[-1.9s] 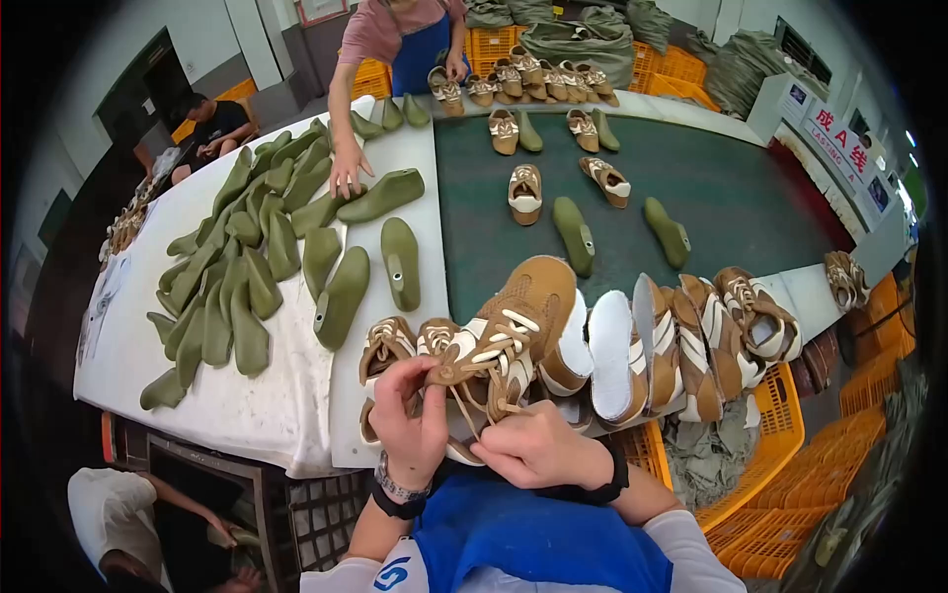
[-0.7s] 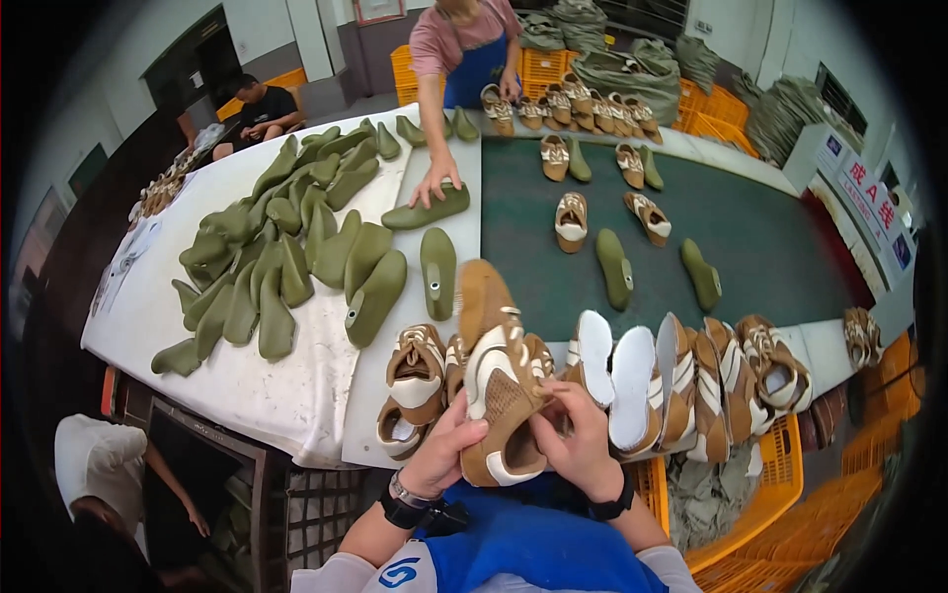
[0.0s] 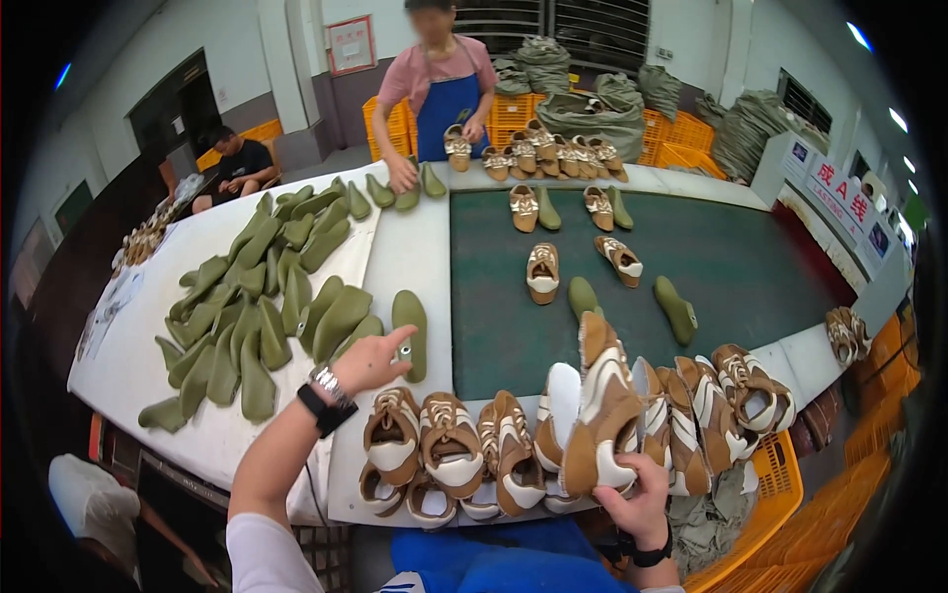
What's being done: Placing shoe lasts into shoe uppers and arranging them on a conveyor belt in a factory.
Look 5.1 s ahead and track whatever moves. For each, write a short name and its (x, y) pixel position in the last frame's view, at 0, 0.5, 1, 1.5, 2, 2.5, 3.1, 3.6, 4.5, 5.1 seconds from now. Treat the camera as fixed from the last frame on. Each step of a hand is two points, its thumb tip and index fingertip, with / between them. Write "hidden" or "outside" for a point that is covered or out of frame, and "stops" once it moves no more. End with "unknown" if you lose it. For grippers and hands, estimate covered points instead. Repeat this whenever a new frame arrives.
brown and white sneaker upper: (598, 408) (650, 414) (649, 415) (645, 383) (562, 359) (509, 330) (478, 262) (484, 273) stops
green shoe last: (410, 332) (470, 321) (490, 324) (505, 324) (521, 324) stops
green shoe last: (360, 335) (360, 335) (360, 335) (360, 335) (360, 335) (360, 335) (360, 335) (360, 335) (376, 352) (394, 341)
left hand: (407, 368)/(409, 329) (464, 341)/(469, 322) (491, 345)/(487, 317) (517, 474)/(557, 421) (438, 428)/(404, 366) (409, 328)/(424, 297) (461, 285)/(451, 270) (460, 291)/(447, 271) (367, 376)/(351, 365) (314, 348)/(301, 353)
right hand: (589, 490)/(611, 464) (623, 509)/(650, 486) (613, 511)/(637, 488) (550, 477)/(565, 453) (713, 477)/(717, 472) (628, 516)/(637, 519) (622, 500)/(624, 491) (632, 497)/(635, 491) (633, 492)/(639, 494) (629, 503)/(646, 499)

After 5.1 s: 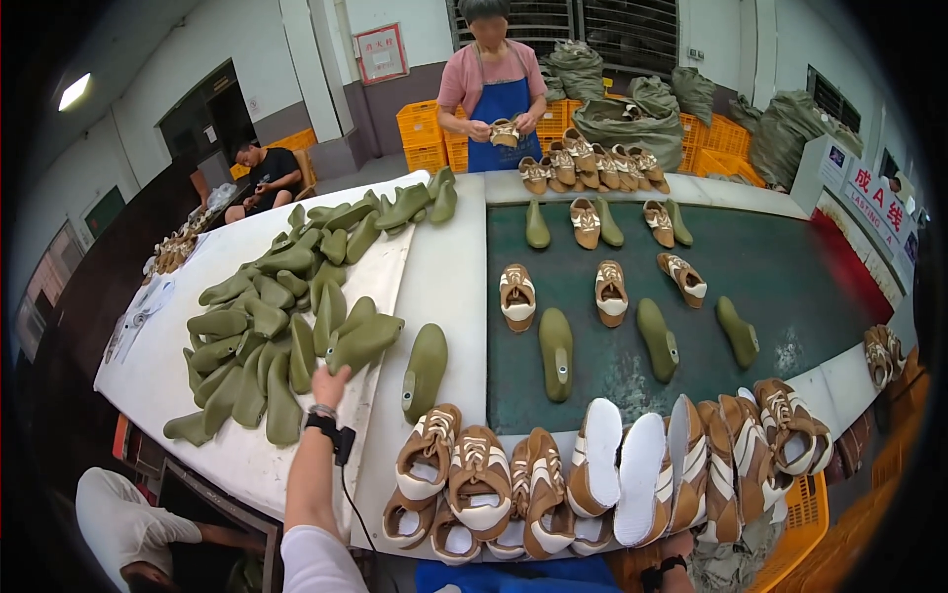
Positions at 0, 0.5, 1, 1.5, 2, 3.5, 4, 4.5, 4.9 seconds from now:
green shoe last: (364, 342) (384, 391) (399, 382) stops
green shoe last: (355, 317) (355, 317) (359, 327) (363, 345) (367, 391) stops
left hand: (347, 370)/(333, 373) (382, 363)/(345, 331) (355, 351)/(340, 331) (355, 365)/(341, 368) (373, 429)/(360, 423) unknown

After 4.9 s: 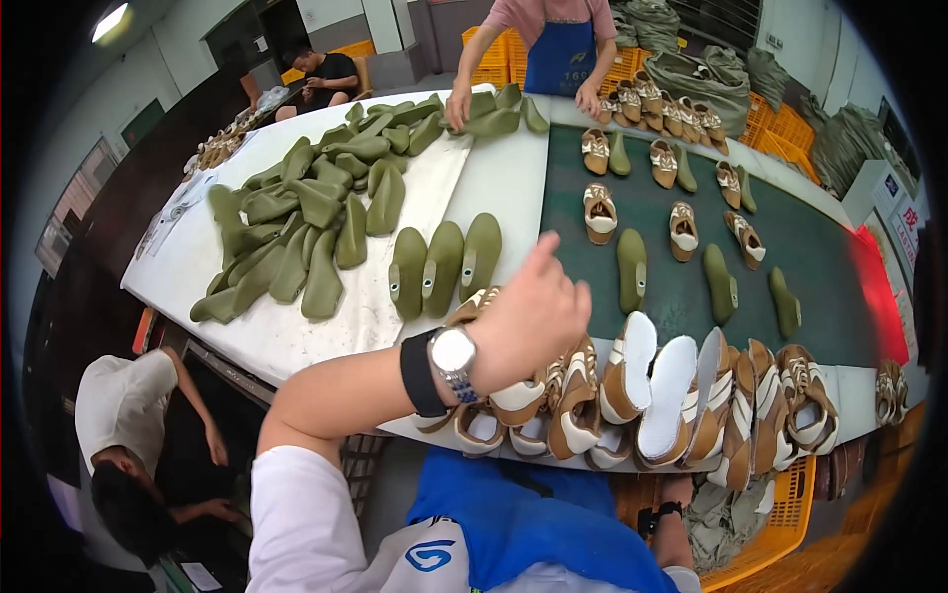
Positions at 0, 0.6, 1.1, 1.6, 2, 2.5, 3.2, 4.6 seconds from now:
green shoe last: (480, 256) (480, 256) (480, 256) (480, 256) (528, 236) (573, 257) (585, 252) (585, 252)
brown and white sneaker upper: (471, 311) (471, 311) (471, 311) (471, 311) (471, 311) (471, 311) (470, 319) (529, 352)
left hand: (551, 312)/(563, 294) (558, 336)/(547, 316) (475, 310)/(458, 268) (476, 291)/(471, 255) (502, 264)/(509, 239) (550, 274)/(548, 257) (458, 361)/(444, 341) (484, 377)/(482, 360)
right hand: (673, 468)/(677, 475) (669, 470)/(677, 476) (662, 473)/(673, 478) (672, 476)/(670, 485) (648, 486)/(653, 485) (666, 470)/(668, 471) (665, 476)/(679, 471) (547, 401)/(556, 370)

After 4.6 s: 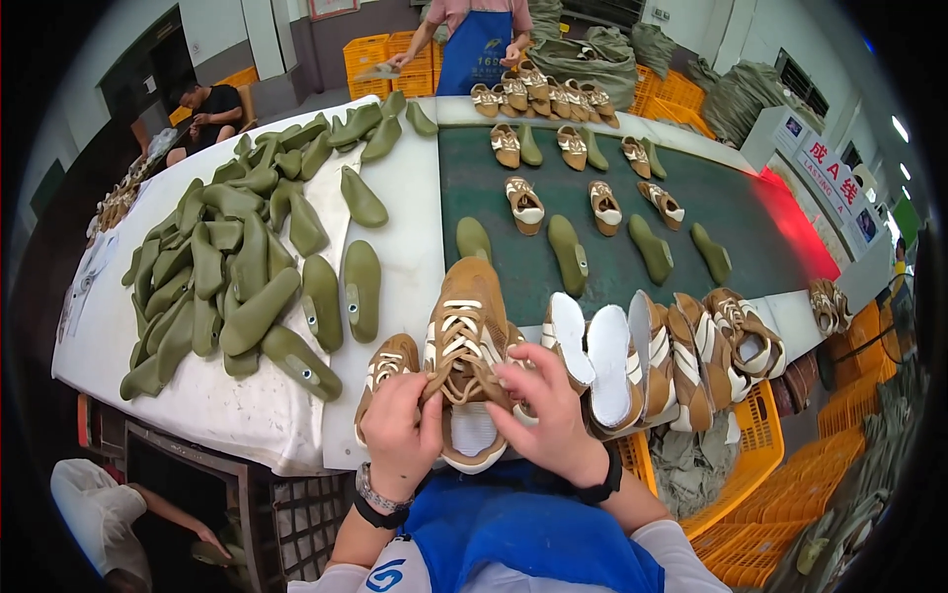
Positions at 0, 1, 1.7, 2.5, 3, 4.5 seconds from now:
brown and white sneaker upper: (468, 360) (409, 386) (406, 387) (406, 387) (404, 391) (412, 388)
left hand: (431, 395)/(424, 380) (413, 436)/(422, 377) (422, 419)/(415, 389) (392, 408)/(412, 395) (397, 412)/(404, 396) (405, 416)/(405, 383)
right hand: (499, 403)/(501, 372) (461, 487)/(469, 465) (453, 492)/(454, 469) (448, 488)/(450, 471) (448, 490)/(450, 471) (453, 491)/(458, 474)

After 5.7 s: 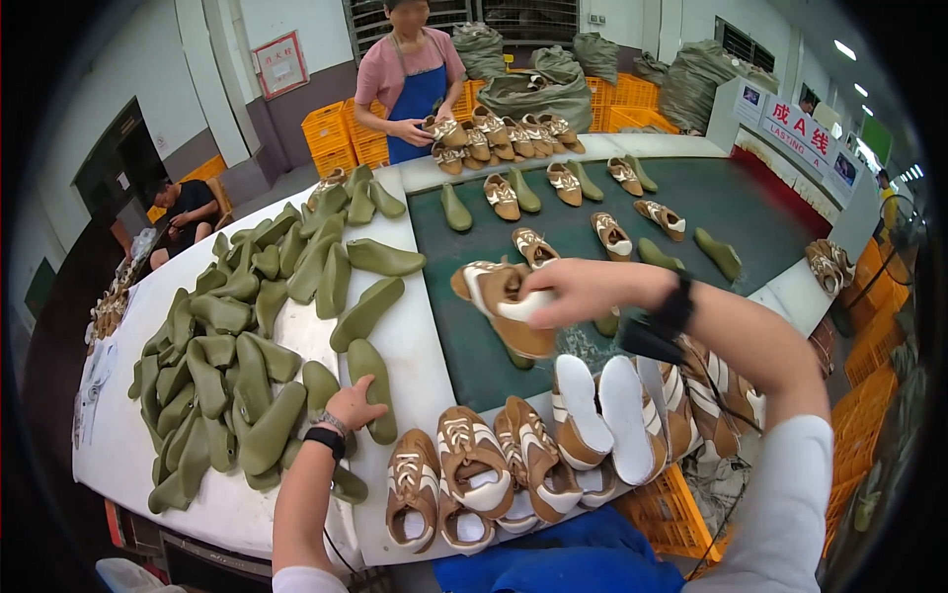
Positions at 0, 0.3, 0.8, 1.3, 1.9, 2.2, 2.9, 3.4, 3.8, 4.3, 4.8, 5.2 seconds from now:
green shoe last: (372, 390) (372, 391) (380, 387) (369, 389) (390, 397) (411, 404) (411, 404) (411, 404) (411, 404) (411, 404) (411, 404) (397, 383)
brown and white sneaker upper: (504, 305) (462, 303) (480, 286) stops
brown and white sneaker upper: (758, 345) (758, 345) (758, 345) (756, 344) (724, 313) (571, 416) (549, 441) (537, 443) (540, 456) (534, 456) (662, 414) (683, 431)
left hand: (384, 408)/(368, 379) (385, 416)/(370, 386) (386, 406)/(373, 379) (363, 401)/(355, 373) (443, 418)/(440, 385) (578, 468)/(559, 443) (543, 493)/(569, 461) (539, 484)/(555, 458) (537, 496)/(568, 470) (532, 501)/(541, 478) (416, 461)/(405, 431) (414, 398)/(394, 372)
right hand: (536, 327)/(526, 310) (468, 314)/(463, 308) (544, 296)/(524, 285) (778, 359)/(788, 330) (763, 370)/(769, 320) (626, 460)/(627, 426) (598, 453)/(595, 440) (586, 469)/(589, 451) (585, 475)/(589, 462) (587, 471)/(589, 454) (697, 421)/(716, 382) (720, 447)/(743, 411)

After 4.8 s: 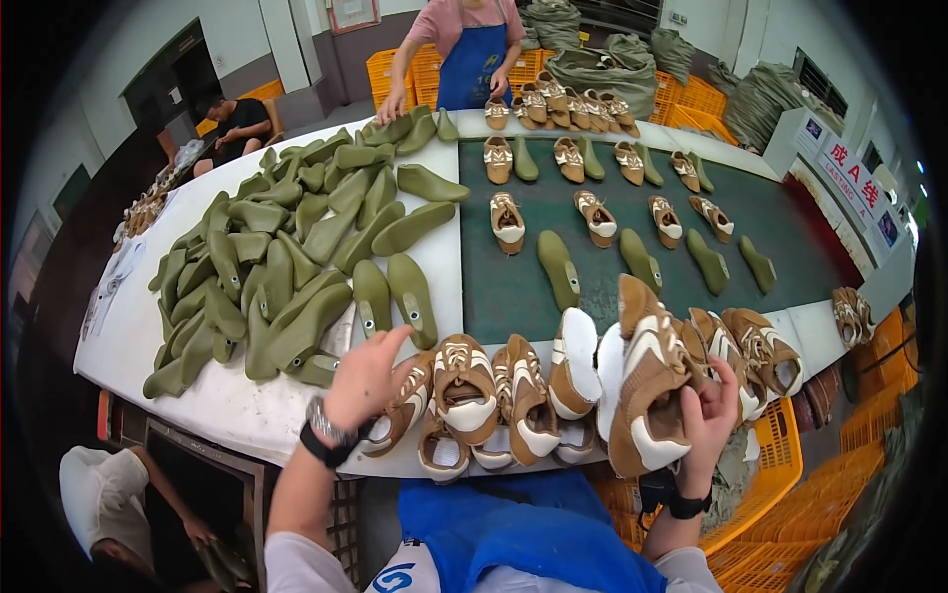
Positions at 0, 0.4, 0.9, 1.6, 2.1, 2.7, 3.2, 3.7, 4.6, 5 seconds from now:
green shoe last: (412, 299) (413, 301) (423, 301) (418, 300) (424, 300) (436, 295) (480, 287) stops
brown and white sneaker upper: (652, 378) (674, 401) (637, 391) (619, 390) (590, 406) (585, 404) (614, 400) (582, 413) (516, 422) (529, 418)
green shoe last: (314, 368) (314, 368) (314, 368) (314, 368) (314, 368) (314, 368) (314, 368) (314, 368) (318, 380) (310, 405)
left hand: (410, 360)/(407, 328) (425, 319)/(413, 292) (418, 330)/(424, 301) (414, 333)/(420, 300) (424, 333)/(429, 296) (429, 329)/(438, 296) (488, 303)/(486, 280) (443, 339)/(446, 301) (362, 377)/(336, 368) (308, 449)/(317, 449)
right hand: (683, 390)/(709, 357) (701, 425)/(730, 396) (669, 419)/(692, 386) (648, 418)/(669, 387) (628, 425)/(648, 392) (621, 431)/(639, 399) (640, 435)/(658, 407) (616, 435)/(631, 407) (564, 439)/(574, 406) (570, 435)/(579, 405)

